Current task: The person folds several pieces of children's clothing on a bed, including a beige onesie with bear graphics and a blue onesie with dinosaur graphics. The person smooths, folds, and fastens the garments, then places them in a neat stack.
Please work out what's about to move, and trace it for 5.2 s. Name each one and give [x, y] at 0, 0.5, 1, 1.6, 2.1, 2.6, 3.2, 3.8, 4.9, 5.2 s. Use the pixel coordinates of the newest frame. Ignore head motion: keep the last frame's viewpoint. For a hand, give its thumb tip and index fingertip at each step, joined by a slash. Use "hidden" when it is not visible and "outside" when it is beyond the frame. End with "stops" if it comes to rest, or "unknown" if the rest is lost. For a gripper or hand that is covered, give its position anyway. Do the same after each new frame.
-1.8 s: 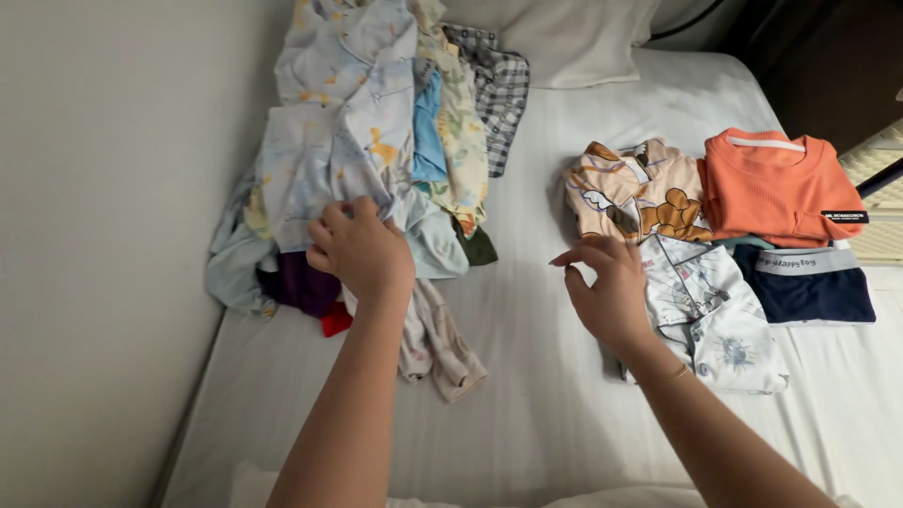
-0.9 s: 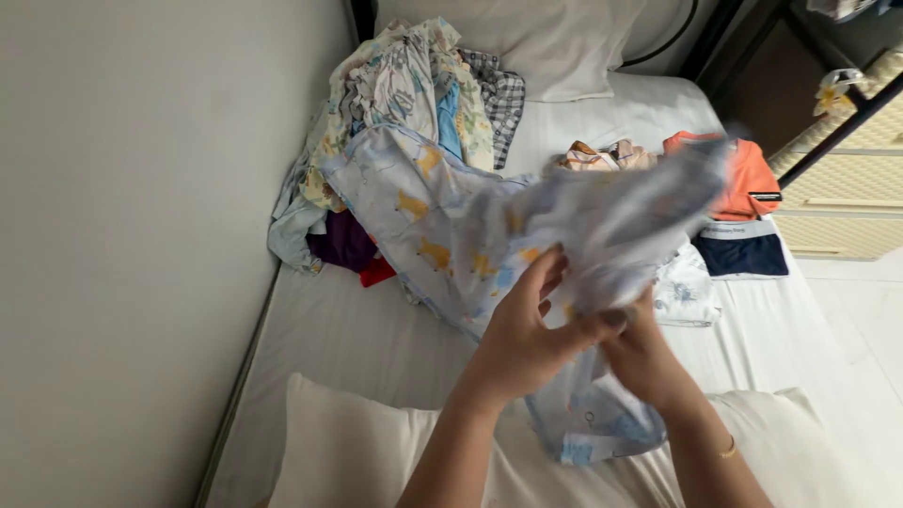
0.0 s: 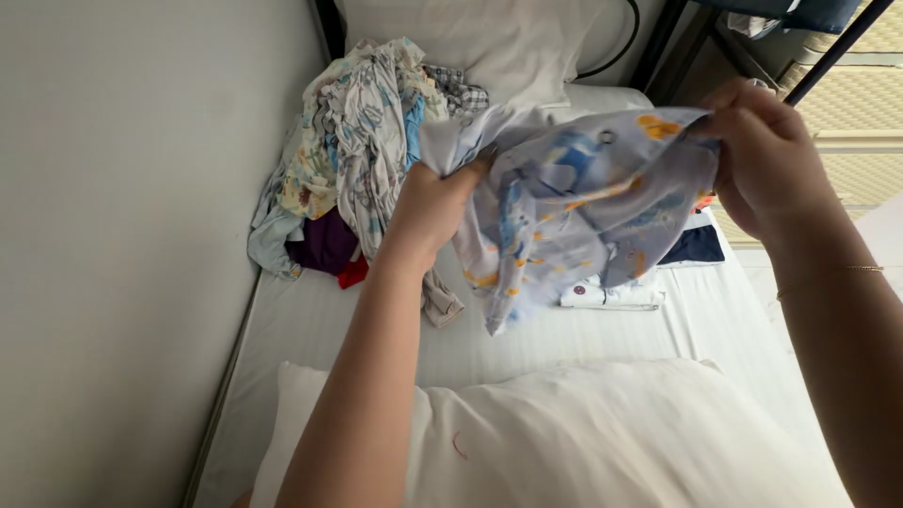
light blue dinosaur-print shirt: [571, 198] [569, 273] [564, 285] [534, 270] [521, 304] [514, 302] [509, 312] [489, 332] [531, 274] [529, 274]
left hand: [481, 168]/[481, 169] [555, 260]/[519, 200] [506, 258]/[512, 256] [479, 189]/[492, 194] [529, 227]/[520, 220] [510, 223]/[503, 242] [483, 253]/[486, 255] [446, 305]/[446, 310] [539, 215]/[527, 214] [530, 209]/[532, 212]
right hand: [709, 119]/[706, 113] [609, 198]/[598, 200] [616, 198]/[614, 182] [590, 246]/[597, 240] [546, 288]/[540, 262] [550, 297]/[546, 267] [572, 327]/[593, 296] [598, 394]/[620, 400] [582, 218]/[593, 192] [621, 209]/[627, 179]

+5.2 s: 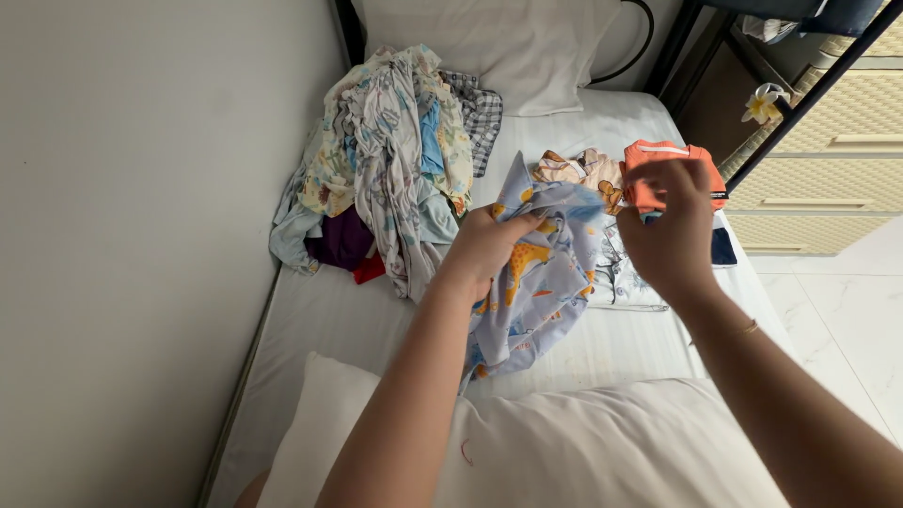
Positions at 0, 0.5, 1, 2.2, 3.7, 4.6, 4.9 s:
light blue dinosaur-print shirt: [539, 275] [568, 303] [527, 282] [559, 291] [559, 239] [605, 278] [589, 280]
left hand: [540, 213]/[543, 215] [597, 247]/[577, 239] [464, 241]/[448, 241] [536, 234]/[534, 243] [546, 170]/[567, 176] [472, 217]/[476, 206] [461, 224]/[443, 186]
right hand: [630, 213]/[636, 184] [580, 226]/[546, 228] [765, 161]/[767, 148] [586, 268]/[572, 254] [584, 197]/[590, 151] [690, 168]/[686, 118] [706, 210]/[718, 177]

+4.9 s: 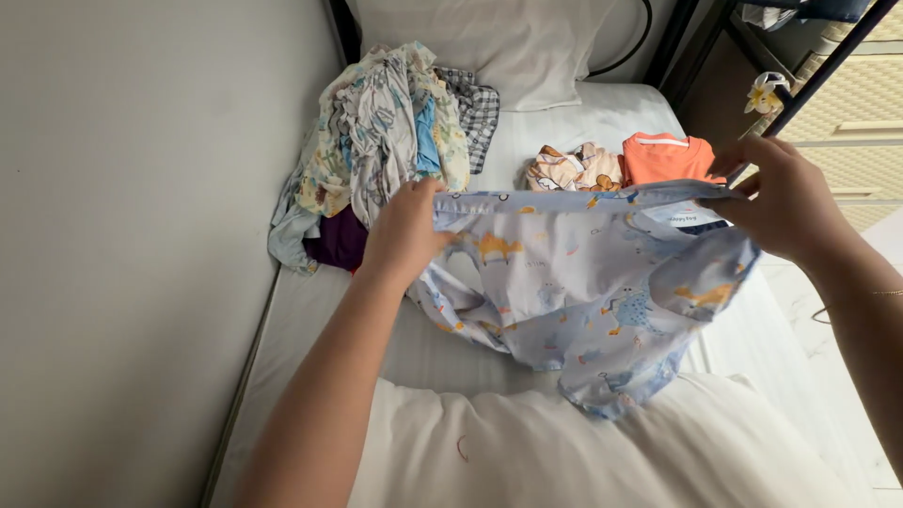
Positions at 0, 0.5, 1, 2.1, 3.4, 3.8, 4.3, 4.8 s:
light blue dinosaur-print shirt: [586, 282] [564, 283] [557, 286] [540, 302] [523, 296] stops
left hand: [454, 227]/[434, 189] [420, 219]/[416, 235] [474, 192]/[475, 203] [524, 249]/[532, 249] [542, 302]/[543, 300] [540, 305]/[543, 302] stops
right hand: [706, 208]/[719, 173] [681, 223]/[683, 228] [673, 196]/[659, 195] [568, 311]/[570, 298] [560, 303]/[559, 305] [554, 313]/[549, 312] [559, 315]/[546, 313] [554, 318]/[555, 315]

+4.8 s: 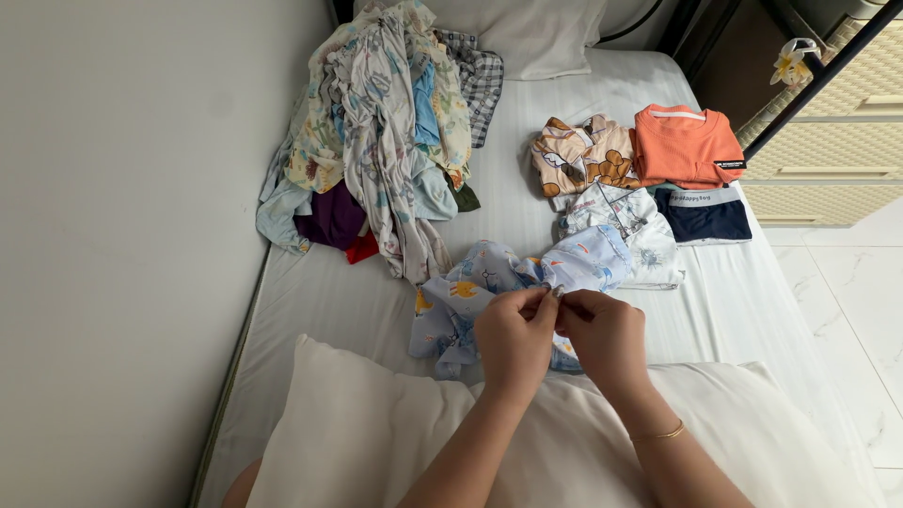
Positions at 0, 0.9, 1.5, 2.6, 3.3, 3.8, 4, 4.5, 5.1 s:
light blue dinosaur-print shirt: [519, 279] [534, 289] [529, 294] [543, 299] [542, 298] [542, 296] [535, 286] [529, 288] [529, 292]
left hand: [549, 293]/[544, 295] [528, 281]/[516, 275] [531, 320]/[508, 303] [498, 291]/[497, 280] [486, 295]/[499, 281] [525, 322]/[536, 321] [547, 301]/[533, 338] [492, 271]/[504, 276] [487, 275]/[503, 276]
right hand: [557, 304]/[558, 301] [561, 291]/[561, 291] [573, 304]/[558, 295] [589, 292]/[591, 275] [592, 317]/[591, 299] [601, 299]/[586, 293] [584, 317]/[571, 298] [558, 332]/[562, 323] [539, 359]/[537, 351]

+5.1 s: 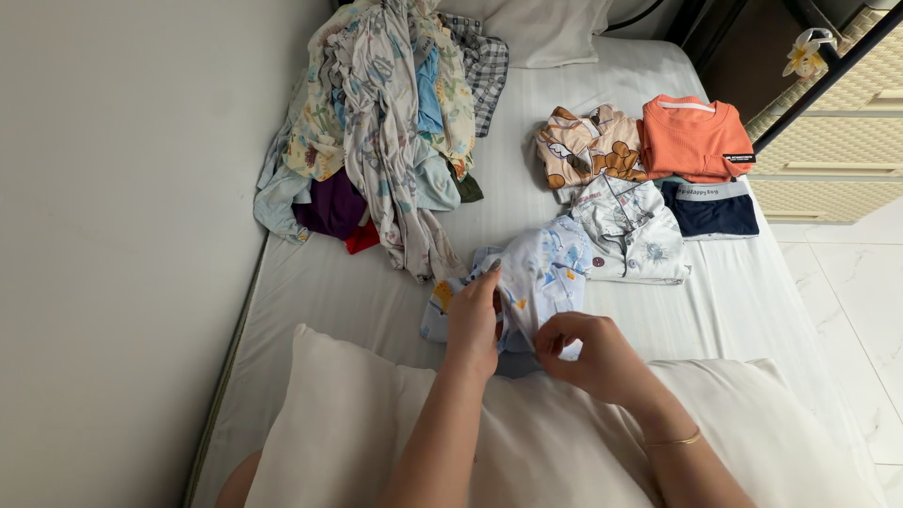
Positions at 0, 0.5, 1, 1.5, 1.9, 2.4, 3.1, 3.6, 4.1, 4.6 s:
light blue dinosaur-print shirt: [533, 289] [546, 299] [540, 308] [568, 254] [561, 160] [581, 161] [597, 167] [529, 223] [532, 226] [540, 267]
left hand: [491, 271]/[507, 272] [567, 333]/[562, 334] [538, 332]/[523, 334] [509, 204]/[510, 198] outside [522, 76]/[528, 53] [459, 156]/[436, 131] [459, 143]/[424, 104] [474, 272]/[477, 260] [465, 290]/[464, 287]
right hand: [544, 357]/[541, 349] [603, 277]/[606, 284] [592, 255]/[586, 262] [710, 115]/[689, 103] [714, 79]/[750, 64] [770, 56]/[724, 48] [774, 38]/[774, 2] [650, 157]/[652, 143] [529, 308]/[513, 257] [570, 312]/[578, 301]

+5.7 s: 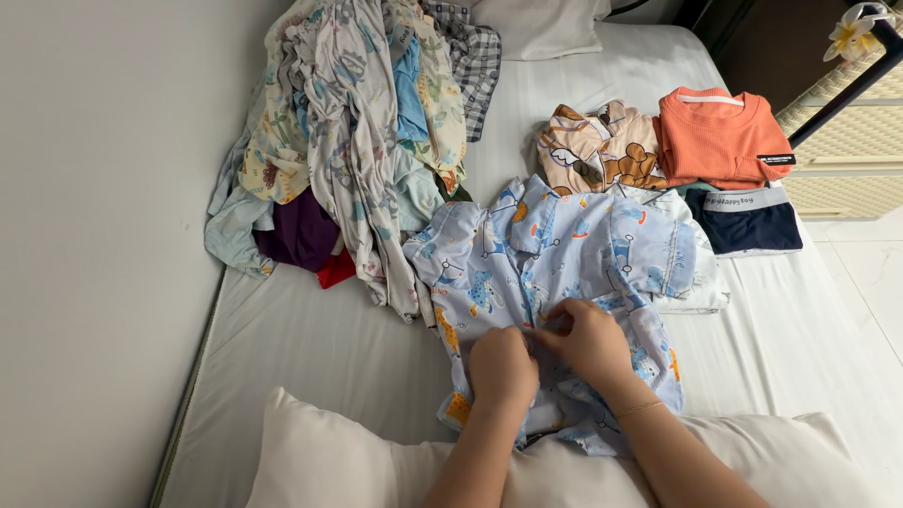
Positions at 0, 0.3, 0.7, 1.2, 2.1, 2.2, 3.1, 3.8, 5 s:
left hand: [527, 350]/[522, 345] [525, 360]/[517, 352] [535, 332]/[523, 325] [541, 323]/[534, 322] [532, 310]/[533, 311] [532, 310]/[532, 310] [526, 311]/[530, 315] [522, 309]/[515, 300] [510, 291]/[492, 287]
right hand: [537, 335]/[558, 323] [556, 339]/[555, 322] [566, 325]/[559, 321] [563, 319]/[562, 316] [554, 313]/[542, 318] [556, 313]/[542, 318] [542, 322]/[543, 313] [555, 309]/[546, 311] [530, 352]/[564, 341]

